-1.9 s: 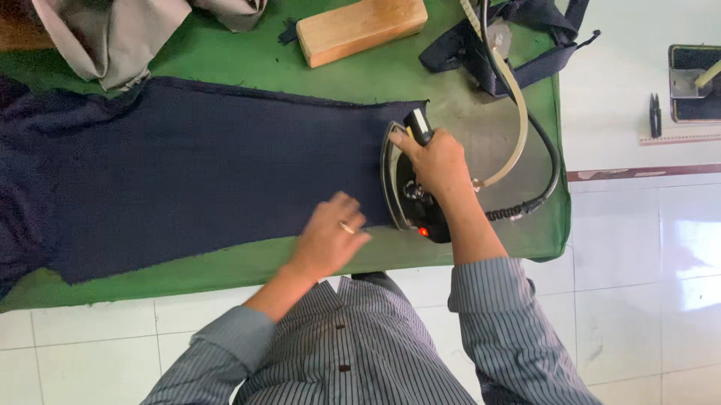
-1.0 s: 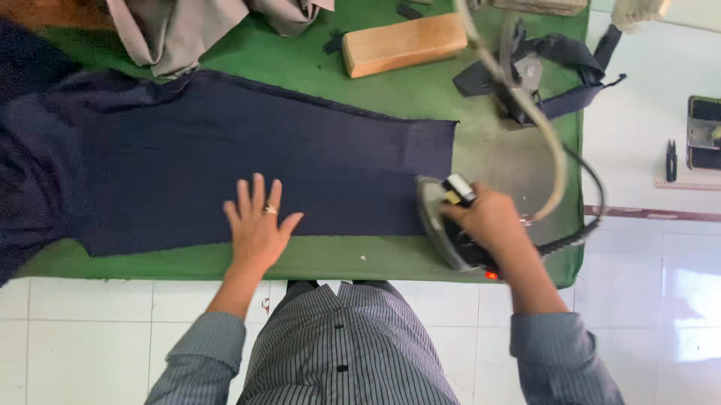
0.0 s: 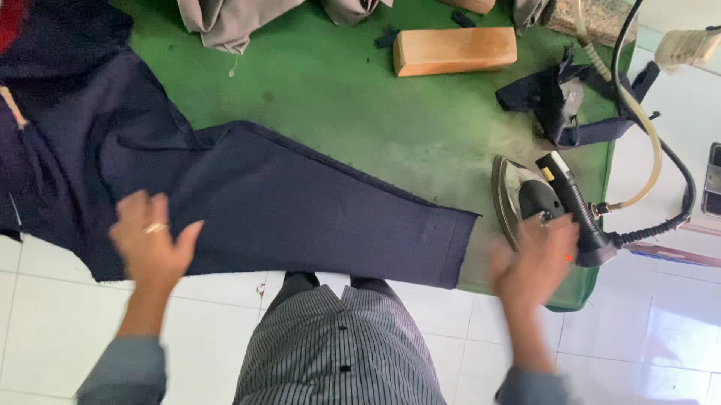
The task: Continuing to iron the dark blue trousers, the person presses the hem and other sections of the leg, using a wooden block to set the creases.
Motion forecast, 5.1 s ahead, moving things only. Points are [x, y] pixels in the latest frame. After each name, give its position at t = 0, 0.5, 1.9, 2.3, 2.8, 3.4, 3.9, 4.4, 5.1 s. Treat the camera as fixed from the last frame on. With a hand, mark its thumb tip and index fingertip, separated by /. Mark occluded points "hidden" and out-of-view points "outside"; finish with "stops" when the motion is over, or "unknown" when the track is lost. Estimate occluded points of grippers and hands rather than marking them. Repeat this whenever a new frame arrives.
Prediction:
black steam iron: [546, 209] [523, 235] [244, 130] [221, 182] [238, 202] [339, 225] [395, 179] [426, 222] [483, 242]
dark blue trousers: [191, 197] [224, 210] [127, 179] [147, 184] [143, 172] [161, 176] [204, 184] [244, 193] [235, 186]
left hand: [205, 232]/[169, 205] [389, 235]/[381, 202] [255, 213]/[223, 182] [205, 249]/[163, 235] [195, 235]/[159, 219] [289, 213]/[269, 186] [358, 243]/[343, 209] [356, 223]/[342, 193] [430, 100]/[440, 58]
right hand: [498, 244]/[526, 233] [519, 233]/[544, 240] [177, 114]/[232, 113] [158, 193]/[214, 173] [188, 219]/[238, 199] [296, 235]/[337, 226] [355, 159]/[391, 167] [386, 203]/[417, 210] [443, 241]/[479, 247]

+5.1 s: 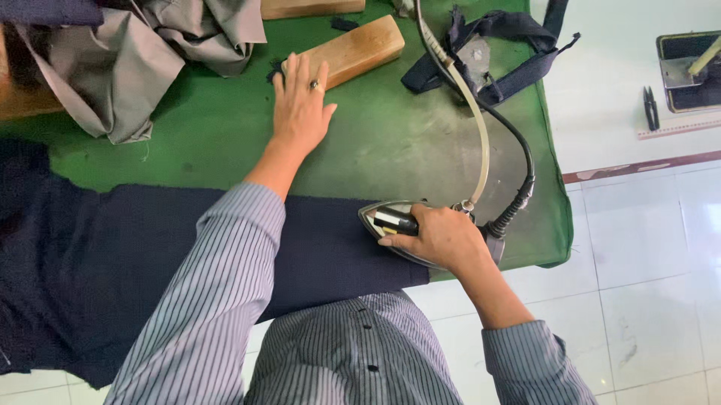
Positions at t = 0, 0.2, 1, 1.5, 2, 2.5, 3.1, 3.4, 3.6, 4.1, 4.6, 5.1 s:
black steam iron: [419, 232] [412, 223] [327, 213] [318, 219] [442, 213] [421, 83] [428, 94] stops
dark blue trousers: [141, 264] [141, 264] [141, 264] [141, 264] [141, 264] [141, 264] [93, 313] [147, 268] [155, 266] [149, 277] [130, 300] [211, 248]
light wooden block: [344, 56] [351, 55] [188, 208] [172, 201] [320, 216] [410, 203] [306, 137] [306, 137] [309, 134] [261, 92] [269, 98] [269, 98]
left hand: [334, 108]/[323, 67] [352, 88]/[342, 40] [189, 226]/[190, 187] [178, 228]/[178, 184] [324, 239]/[332, 202] [404, 219]/[421, 188] [181, 236]/[150, 226] [202, 266]/[155, 254] [190, 283]/[140, 273] [163, 299]/[115, 292] [150, 288]/[121, 289] [190, 262]/[142, 252]
right hand: [382, 244]/[425, 235] [375, 242]/[416, 229] [281, 241]/[313, 209] [262, 229]/[307, 215] [420, 212]/[440, 196] [429, 101]/[446, 94] [397, 211]/[412, 204] [324, 183]/[317, 130] [329, 170]/[334, 125] [283, 127]/[281, 76] [390, 224]/[406, 226] [559, 224]/[575, 231]

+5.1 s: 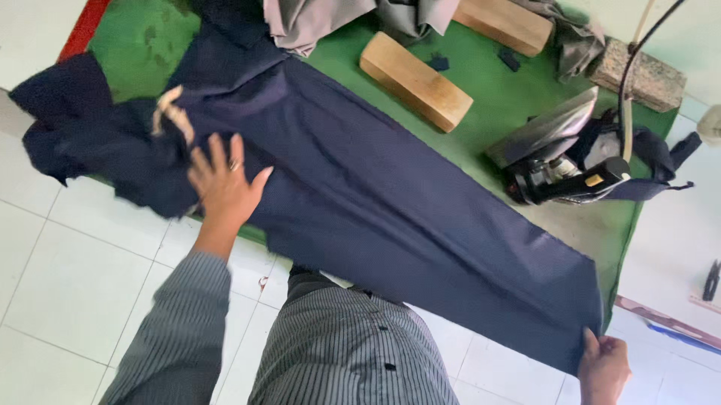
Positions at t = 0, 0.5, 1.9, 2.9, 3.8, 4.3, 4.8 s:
dark blue trousers: [327, 174] [360, 213] [362, 212] [365, 206] [372, 211] [379, 210] [366, 206]
left hand: [268, 177]/[236, 145] [251, 204]/[231, 186] [280, 194]/[270, 203] [202, 62]/[193, 57] [185, 186]/[169, 185] [225, 143]/[210, 116] [232, 148]/[203, 113]
right hand: [588, 331]/[598, 346] [559, 302]/[595, 305] [384, 224]/[416, 203] [324, 208]/[349, 171] [346, 229]/[379, 199] [262, 219]/[265, 178] [443, 268]/[480, 249]

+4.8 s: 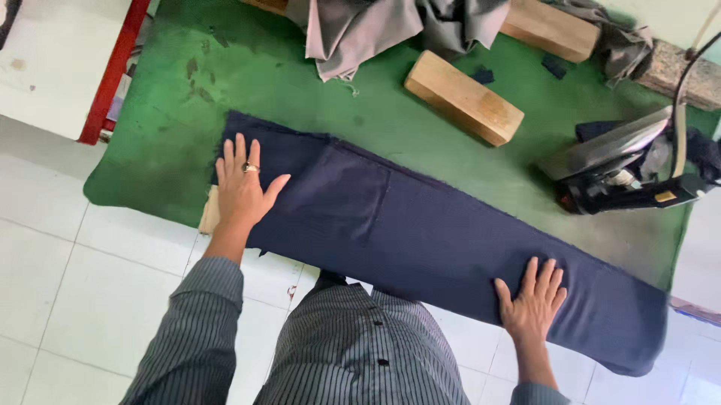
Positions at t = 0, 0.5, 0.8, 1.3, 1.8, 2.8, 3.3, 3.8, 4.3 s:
black steam iron: [620, 169] [620, 169] [620, 169] [588, 174] [474, 214] [386, 163] [454, 211] [449, 218] [305, 155]
dark blue trousers: [428, 234] [428, 236] [432, 238] [430, 242] [421, 236] [413, 237] [409, 236] [391, 232] [359, 233]
left hand: [284, 180]/[253, 147] [395, 227]/[385, 189] [398, 229]/[388, 191] [382, 211]/[372, 197] [361, 186]/[340, 149] [311, 182]/[302, 164] [326, 175]/[312, 147] [295, 158]/[293, 146] [240, 141]/[242, 107]
right hand: [498, 285]/[533, 263] [461, 258]/[490, 230] [633, 275]/[673, 284] [593, 191]/[608, 191] [443, 206]/[478, 206] [345, 156]/[379, 147] [423, 215]/[464, 209] [426, 206]/[458, 206] [255, 136]/[301, 135]

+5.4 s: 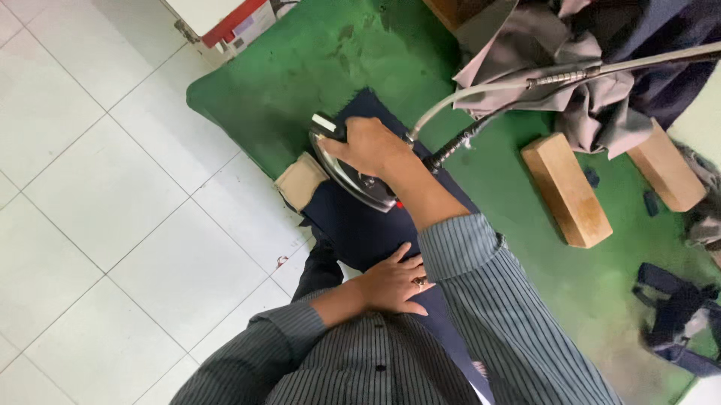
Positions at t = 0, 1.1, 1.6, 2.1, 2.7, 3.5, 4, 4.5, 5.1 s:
black steam iron: [360, 166] [445, 227] [429, 182] [383, 113] [427, 271] [458, 250] [466, 220] [463, 328] [424, 261]
dark blue trousers: [406, 253] [432, 280] [421, 257] [405, 242] [457, 261] [459, 297] [457, 298] [461, 278] [470, 281]
left hand: [430, 322]/[431, 288] [356, 158]/[349, 122] [372, 142]/[368, 102] [343, 183]/[334, 150] [337, 180]/[323, 143] [350, 176]/[332, 140] [402, 269]/[404, 228] [361, 200]/[340, 159] [352, 173]/[332, 139]
right hand: [324, 150]/[350, 150] [436, 192]/[459, 211] [409, 149]/[435, 167] [352, 78]/[383, 97] [389, 290]/[413, 277] [447, 218]/[469, 237] [457, 184]/[477, 203] [438, 324]/[465, 321] [391, 252]/[418, 255]

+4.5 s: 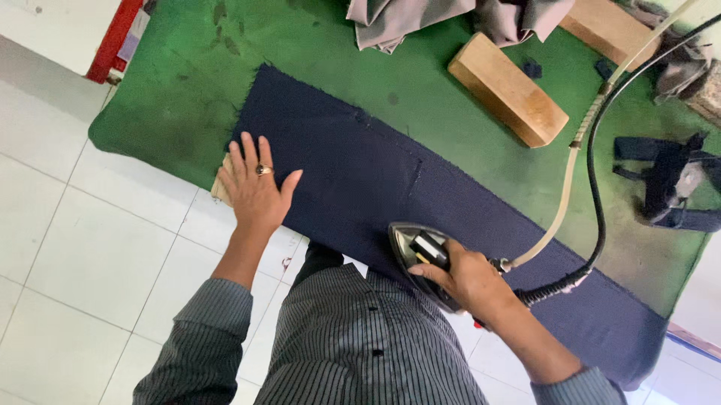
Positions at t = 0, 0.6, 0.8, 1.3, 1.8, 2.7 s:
black steam iron: [439, 268] [375, 217] [365, 189] [416, 164] [387, 206] [557, 276]
dark blue trousers: [428, 219] [439, 220] [438, 220] [435, 233] [432, 226] [427, 226]
left hand: [300, 179]/[264, 146] [281, 156]/[248, 128] [275, 151]/[247, 126] [284, 156]/[253, 128] [287, 158]/[255, 130] [281, 156]/[251, 125]
right hand: [411, 273]/[442, 261] [335, 221]/[370, 213] [318, 175]/[358, 175] [395, 122]/[425, 138] [337, 204]/[375, 194] [567, 242]/[568, 278]

